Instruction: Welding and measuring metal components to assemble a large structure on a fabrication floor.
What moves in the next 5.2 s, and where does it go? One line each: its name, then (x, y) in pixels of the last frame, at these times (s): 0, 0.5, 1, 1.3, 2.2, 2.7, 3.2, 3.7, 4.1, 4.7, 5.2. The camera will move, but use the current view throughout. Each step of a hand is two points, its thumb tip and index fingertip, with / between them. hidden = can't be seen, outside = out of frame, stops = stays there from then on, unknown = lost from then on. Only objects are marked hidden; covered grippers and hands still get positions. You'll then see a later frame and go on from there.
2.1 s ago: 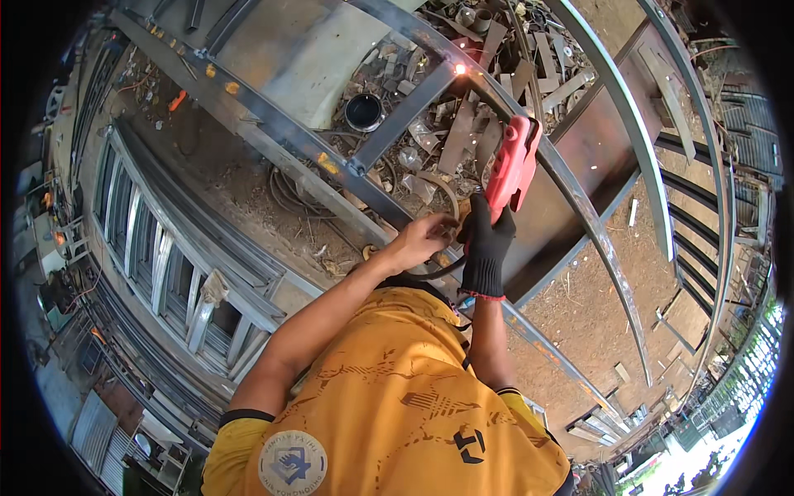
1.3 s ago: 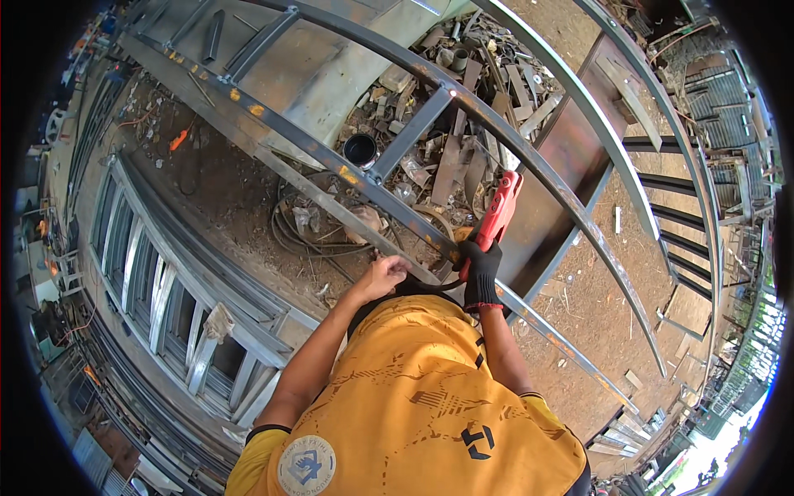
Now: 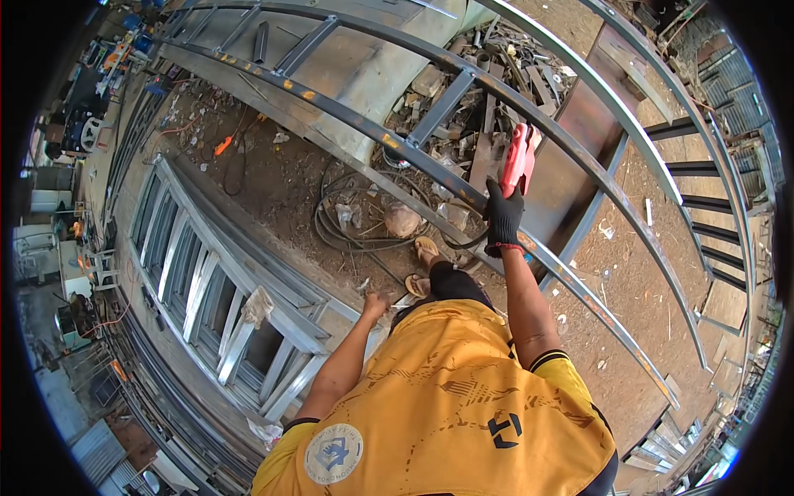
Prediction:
red welding electrode holder with cable: (516, 162) (510, 172) (497, 184) (485, 182) (479, 178) (482, 178) (620, 138) (670, 123) (533, 133) (517, 128) (514, 120)
left hand: (388, 299)/(389, 298) (436, 248)/(437, 244) (490, 207)/(486, 218) (485, 203)/(484, 209) (479, 204)/(479, 200) (482, 203)/(485, 203) (489, 244)/(486, 247) (469, 249)/(460, 251) (495, 269)/(483, 268) (505, 259)/(493, 256) (505, 253)/(493, 250)
right hand: (493, 183)/(497, 189) (511, 181)/(494, 195) (505, 190)/(496, 213) (493, 189)/(486, 213) (486, 188)/(479, 210) (491, 186)/(485, 209) (634, 153)/(617, 145) (667, 112)/(658, 116) (547, 156)/(554, 145) (534, 146)/(541, 137) (531, 137)/(537, 128)

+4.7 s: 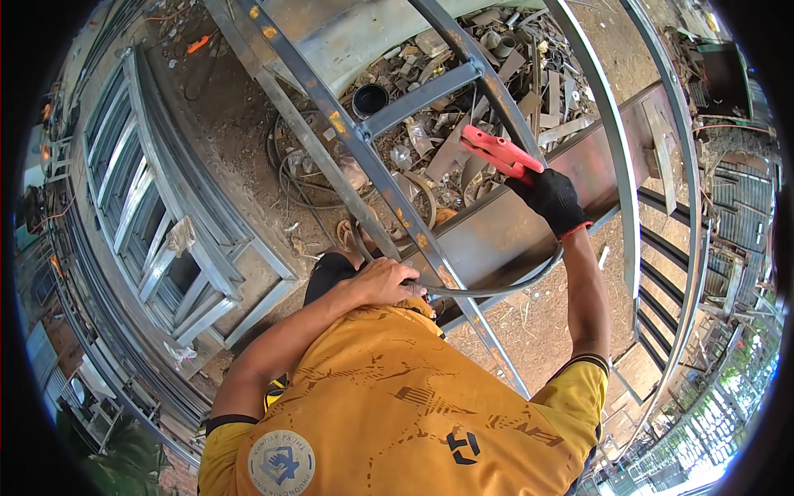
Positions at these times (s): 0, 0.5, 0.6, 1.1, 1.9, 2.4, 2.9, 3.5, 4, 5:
red welding electrode holder with cable: (504, 154) (504, 145) (505, 144) (505, 145) (505, 148) (502, 143) (500, 152) (503, 185) (561, 201) (499, 191)
left hand: (422, 295)/(413, 280) (424, 290)/(415, 276) (424, 290)/(415, 276) (424, 289)/(416, 275) (421, 289)/(414, 274) (420, 287)/(411, 272) (419, 289)/(409, 277) (394, 294)/(387, 280) (342, 269)/(339, 260) (287, 224)/(287, 219)
right hand: (512, 184)/(525, 176) (514, 174)/(526, 165) (516, 173)/(527, 167) (517, 174)/(530, 172) (513, 178)/(527, 172) (513, 175)/(526, 168) (510, 184)/(523, 174) (507, 221)/(520, 208) (526, 251)/(524, 231) (484, 208)/(470, 188)

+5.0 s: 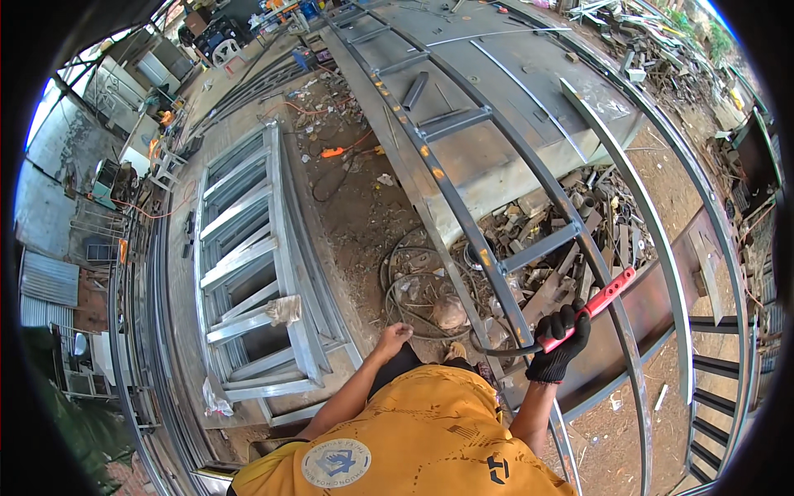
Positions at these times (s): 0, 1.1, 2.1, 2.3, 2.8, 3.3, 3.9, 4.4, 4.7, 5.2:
red welding electrode holder with cable: (595, 305) (409, 234) (319, 104) (336, 104) (344, 97) (382, 72) (436, 150) (502, 201) (518, 226) (511, 265)
short dark square steel tube: (414, 91) (414, 91) (414, 91) (414, 91) (430, 94) (421, 124) (310, 337) (309, 367) (345, 402) (396, 418)
left hand: (410, 331)/(409, 328) (355, 283)/(369, 273) (316, 130)/(316, 128) (328, 127)/(329, 125) (325, 108)/(332, 107) (348, 89)/(359, 88) (384, 162)/(397, 167) (482, 210)/(478, 211) (518, 233)/(514, 233) (522, 256)/(519, 255)
right hand: (585, 317)/(578, 304) (385, 245)/(389, 241) (406, 114)/(414, 123) (410, 97)/(426, 105) (425, 110)/(438, 114) (397, 143)/(417, 159) (309, 319)/(312, 331) (311, 355)/(314, 365) (332, 387)/(333, 394) (366, 410)/(369, 417)

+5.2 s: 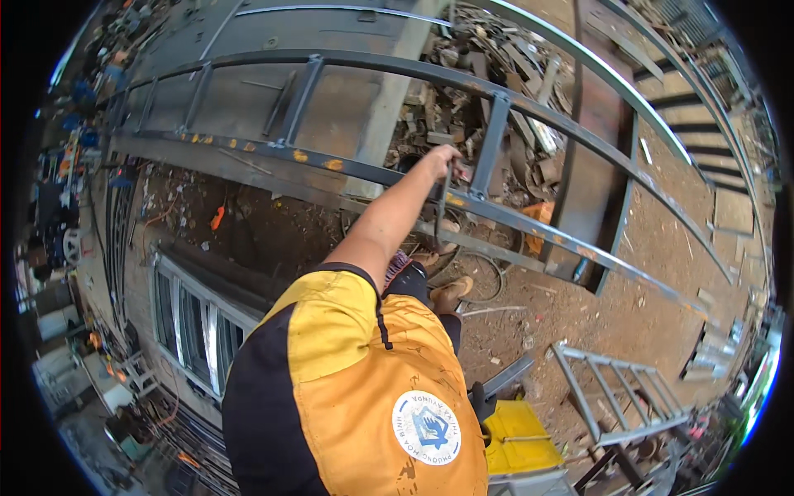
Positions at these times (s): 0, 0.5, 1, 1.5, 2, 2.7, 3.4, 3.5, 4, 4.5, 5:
red welding electrode holder with cable: (459, 170) (451, 171) (442, 172) stops
short dark square steel tube: (506, 376) (534, 357) (537, 338) (564, 267) (571, 256) stops
long steel ruler: (345, 7) (345, 7) (345, 7) (345, 7) (345, 7) (345, 7) (345, 7) (345, 7) (345, 7) (370, 15) (358, 42)
blue marker pen: (581, 268) (581, 268) (581, 268) (581, 268) (578, 257) (577, 294) (427, 364) hidden hidden hidden (439, 345)
left hand: (461, 154)/(458, 157) (460, 172)/(453, 159) (453, 234)/(457, 225) (465, 301)/(471, 290) (451, 309)/(454, 298) (401, 303)/(403, 290) (393, 124)/(399, 117) (397, 100)/(403, 96) (447, 43)/(449, 39) (442, 32)/(447, 27) (441, 103)/(445, 97)
right hand: (478, 388)/(483, 388) (512, 366)/(519, 366) (510, 350)/(522, 352) (539, 275)/(550, 276) (569, 256)/(569, 262) (567, 287)/(569, 291) (460, 376)/(464, 380) (453, 374)/(457, 380) (414, 350)/(414, 357) (430, 351)/(427, 358) (441, 332)/(433, 336)

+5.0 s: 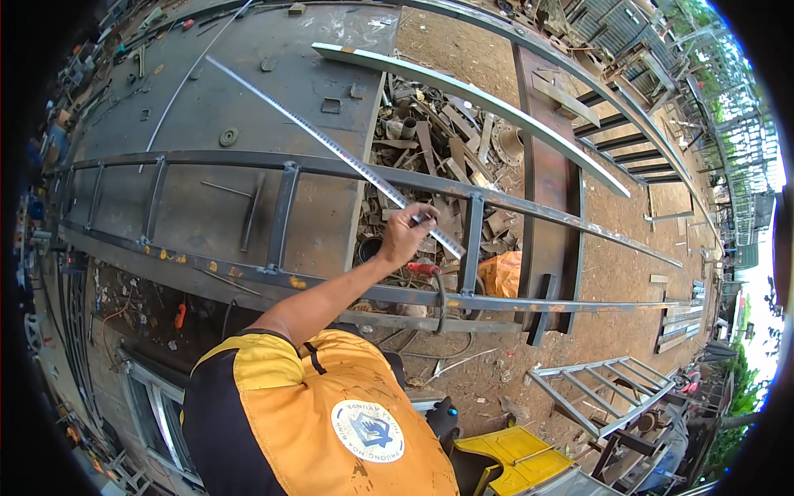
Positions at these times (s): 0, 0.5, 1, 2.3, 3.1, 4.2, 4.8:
long steel ruler: (337, 151) (558, 212) (628, 291) (578, 313) (568, 296) stops
blue marker pen: (452, 412) (545, 414) (583, 401) (618, 332) (608, 289) stops
left hand: (434, 223)/(438, 216) (495, 371)/(500, 367) (514, 417)/(520, 412) (558, 310)/(551, 305) (544, 291)/(538, 287) (537, 291)/(532, 286) (535, 288)/(530, 286)
right hand: (446, 399)/(440, 404) (549, 392)/(552, 384) (578, 379)/(574, 371) (609, 323)/(609, 323) (598, 283)/(598, 280) stops

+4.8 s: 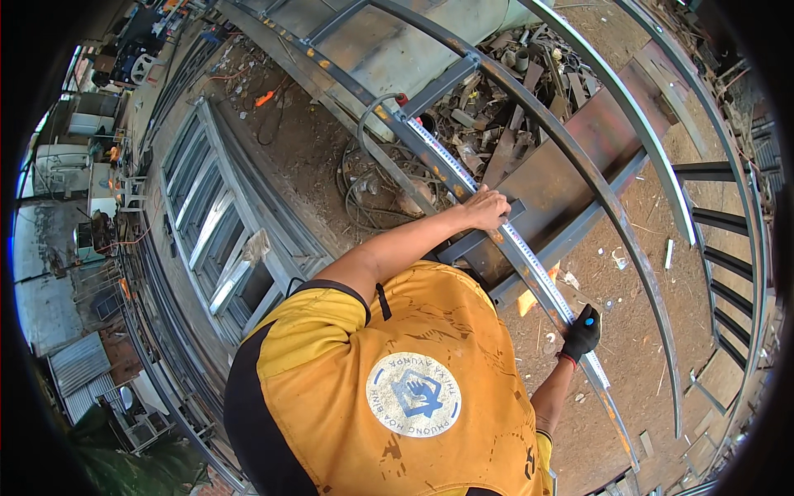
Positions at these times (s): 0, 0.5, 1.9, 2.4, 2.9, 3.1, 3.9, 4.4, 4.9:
blue marker pen: (588, 322) (588, 322) (613, 333) (586, 325) (563, 322) (557, 326) (540, 333) (540, 329) (543, 324)
right hand: (588, 306)/(588, 309) (589, 306)/(588, 309) (619, 312)/(613, 314) (588, 302)/(576, 303) (564, 297)/(556, 298) (560, 300)/(552, 301) (546, 307)/(535, 309) stops

